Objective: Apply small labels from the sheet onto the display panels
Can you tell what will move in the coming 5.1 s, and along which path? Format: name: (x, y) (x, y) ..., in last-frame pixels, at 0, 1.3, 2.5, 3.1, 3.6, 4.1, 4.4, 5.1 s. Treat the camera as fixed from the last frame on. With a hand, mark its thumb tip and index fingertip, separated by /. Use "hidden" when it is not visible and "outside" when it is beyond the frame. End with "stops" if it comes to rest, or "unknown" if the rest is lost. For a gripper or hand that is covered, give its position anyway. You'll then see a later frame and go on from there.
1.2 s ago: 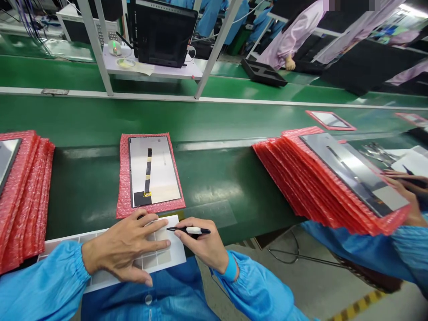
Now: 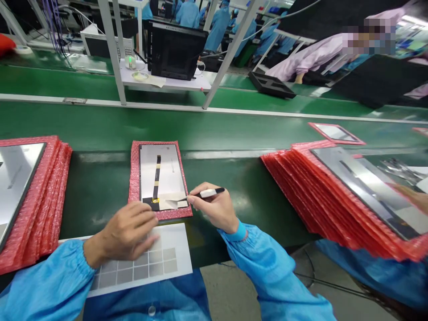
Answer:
black tweezers with white grip: (207, 193) (183, 188) (182, 188) (182, 188) (182, 188) (181, 189) (181, 188) (185, 184)
small gray square label: (171, 203) (156, 201) stops
left hand: (156, 234)/(160, 225) (146, 208)/(150, 208) (151, 216)/(154, 208) (150, 216)/(155, 208) (151, 218)/(156, 208) (155, 231)/(163, 205) (155, 229)/(163, 204) (158, 241)/(167, 204)
right hand: (185, 196)/(190, 197) (168, 192)/(171, 193) (169, 192)/(171, 192) (169, 191)/(171, 192) (169, 191)/(170, 193) (168, 191)/(170, 192) (167, 192)/(170, 192) (170, 184)/(174, 187)

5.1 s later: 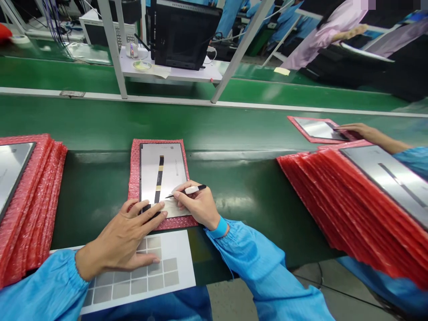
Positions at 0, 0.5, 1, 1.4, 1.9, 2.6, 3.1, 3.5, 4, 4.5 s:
black tweezers with white grip: (189, 191) (189, 191) (188, 191) (188, 190) (189, 190) (193, 190) (200, 184) (199, 185) (205, 184) (202, 186)
left hand: (157, 254)/(168, 213) (143, 239)/(157, 217) (149, 232)/(156, 207) (151, 248)/(164, 213) (148, 246)/(166, 219) (135, 199)/(132, 193) (135, 195)/(131, 203) (137, 188)/(133, 184) (140, 191)/(147, 182) (143, 192)/(149, 183)
right hand: (172, 192)/(177, 194) (172, 193)/(177, 195) (173, 193)/(176, 195) (171, 193)/(175, 194) (172, 193)/(177, 194) (178, 190)/(180, 195) (188, 186)/(189, 187) (187, 187)/(189, 189) (186, 192)/(189, 186) (183, 195)/(189, 187)

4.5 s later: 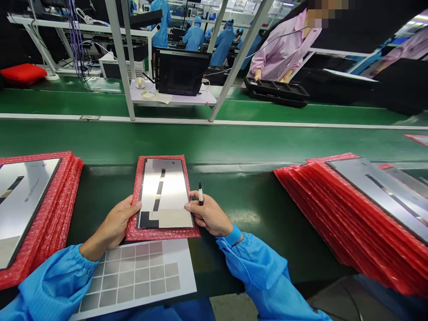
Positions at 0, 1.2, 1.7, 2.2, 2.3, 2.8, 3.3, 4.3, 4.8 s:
display panel on red bubble sleeve: (164, 194) (123, 189) outside outside outside outside (16, 211) stops
left hand: (148, 201)/(153, 193) (84, 208)/(94, 189) outside outside outside outside (43, 177)/(41, 161) unknown
right hand: (183, 204)/(189, 197) (184, 191)/(186, 191) stops

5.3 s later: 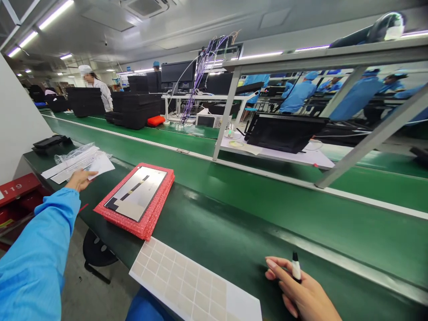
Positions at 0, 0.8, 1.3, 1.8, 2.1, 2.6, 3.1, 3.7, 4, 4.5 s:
black tweezers with white grip: (296, 268) (296, 269) (296, 268) (296, 269) (296, 269) (260, 254) (201, 221) (166, 202) (157, 202) (162, 205)
display panel on red bubble sleeve: (138, 193) (138, 193) (138, 193) (138, 193) (138, 193) (138, 193) (139, 192) (142, 194) (134, 194) (97, 188)
stack of panels in red bubble sleeves: (138, 202) (138, 202) (138, 202) (138, 202) (138, 202) (138, 202) (138, 202) (139, 202) (131, 202) (100, 194)
white paper slip: (101, 166) (145, 165) (137, 175) (143, 185) (144, 185) (143, 186) (145, 186) (148, 188) (140, 188) (103, 182)
left hand: (101, 163)/(101, 162) (140, 173)/(133, 150) (134, 183)/(139, 158) (148, 202)/(150, 187) (145, 200)/(146, 184) (120, 181)/(122, 190) (128, 177)/(132, 192) (134, 182)/(139, 194) (126, 187)/(129, 195) (92, 184)/(91, 190)
right hand: (268, 256)/(266, 261) (268, 257)/(267, 262) (267, 257)/(267, 262) (266, 257)/(266, 262) (266, 257)/(266, 261) (233, 252)/(227, 244) unknown

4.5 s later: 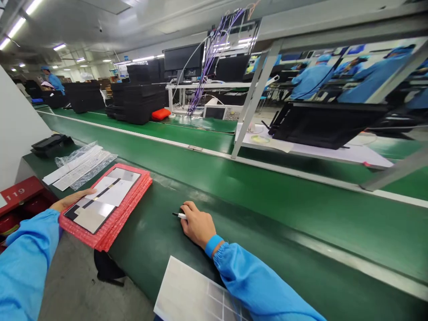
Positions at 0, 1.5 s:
display panel on red bubble sleeve: (104, 198) (95, 189)
stack of panels in red bubble sleeves: (108, 207) (98, 194)
white paper slip: (110, 190) (99, 183)
left hand: (97, 193)/(97, 200) (125, 192)/(129, 185)

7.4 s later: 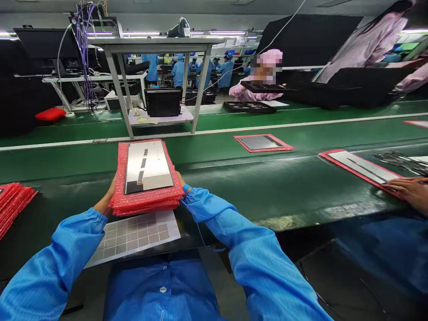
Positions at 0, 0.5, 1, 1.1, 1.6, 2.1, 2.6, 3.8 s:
black tweezers with white grip: hidden hidden (200, 176) (216, 187) (212, 263) (210, 259) (207, 259) (233, 254)
right hand: (163, 165)/(162, 166) (161, 171)/(161, 174) (189, 170)/(184, 173) (201, 182)/(194, 182) (210, 248)/(193, 233) (209, 245)/(192, 228) (204, 244)/(188, 230) (217, 235)/(205, 221)

